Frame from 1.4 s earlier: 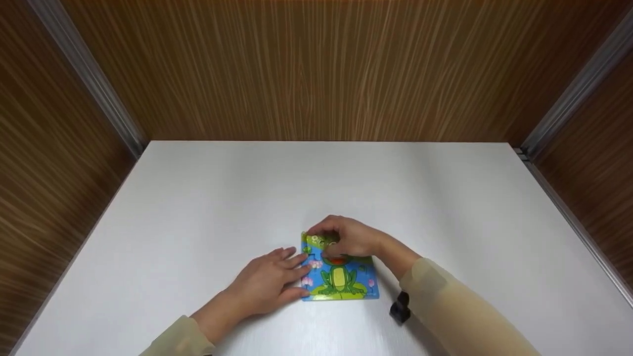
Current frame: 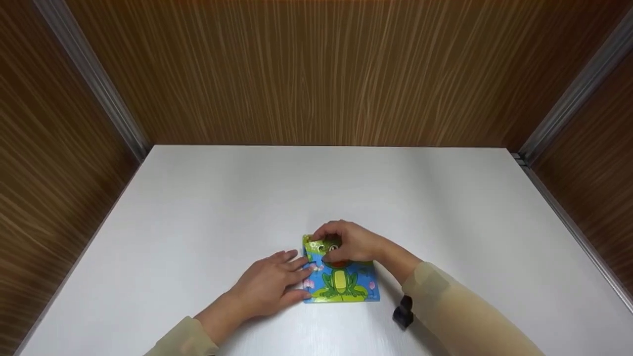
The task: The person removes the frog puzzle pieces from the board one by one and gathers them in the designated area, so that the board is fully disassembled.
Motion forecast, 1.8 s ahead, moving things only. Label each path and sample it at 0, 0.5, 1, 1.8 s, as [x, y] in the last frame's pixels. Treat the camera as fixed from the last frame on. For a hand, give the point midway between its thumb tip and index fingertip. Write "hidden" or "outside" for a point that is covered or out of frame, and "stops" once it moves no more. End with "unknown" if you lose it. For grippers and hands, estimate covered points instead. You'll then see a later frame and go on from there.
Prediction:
green corner puzzle piece with blue tab: [316, 249] [317, 252] [348, 219] [380, 208]
right hand: [323, 248] [323, 252] [356, 215] [390, 204]

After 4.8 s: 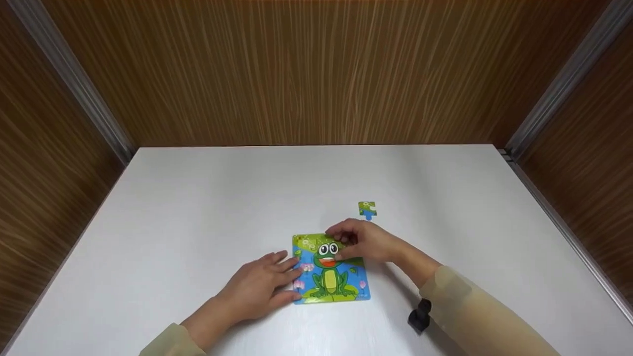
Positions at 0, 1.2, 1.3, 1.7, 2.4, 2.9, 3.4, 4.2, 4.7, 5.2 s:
puzzle piece with frog eyes: [327, 246] [328, 246] [328, 246] [328, 246] [328, 246] [328, 246] [328, 245] [328, 244] [341, 218] [380, 196]
right hand: [336, 242] [334, 247] [334, 247] [333, 248] [334, 247] [334, 246] [332, 246] [334, 244] [348, 217] [386, 195]

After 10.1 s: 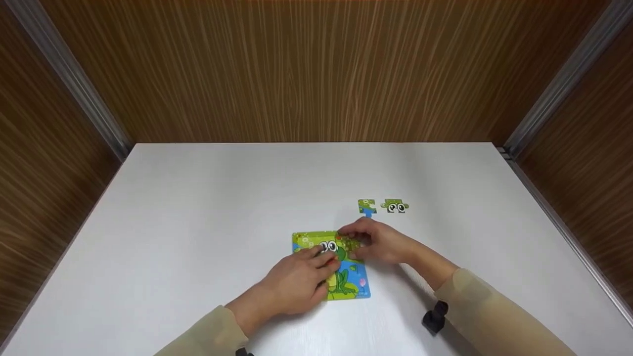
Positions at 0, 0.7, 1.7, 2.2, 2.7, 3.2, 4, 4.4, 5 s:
green corner puzzle piece with red flowers: [350, 243] [351, 246] [351, 245] [352, 243] [350, 243] [346, 242] [347, 242] [347, 242] [382, 206]
right hand: [350, 242] [349, 249] [349, 250] [347, 240] [348, 239] [350, 242] [353, 240] [354, 238] [391, 203]

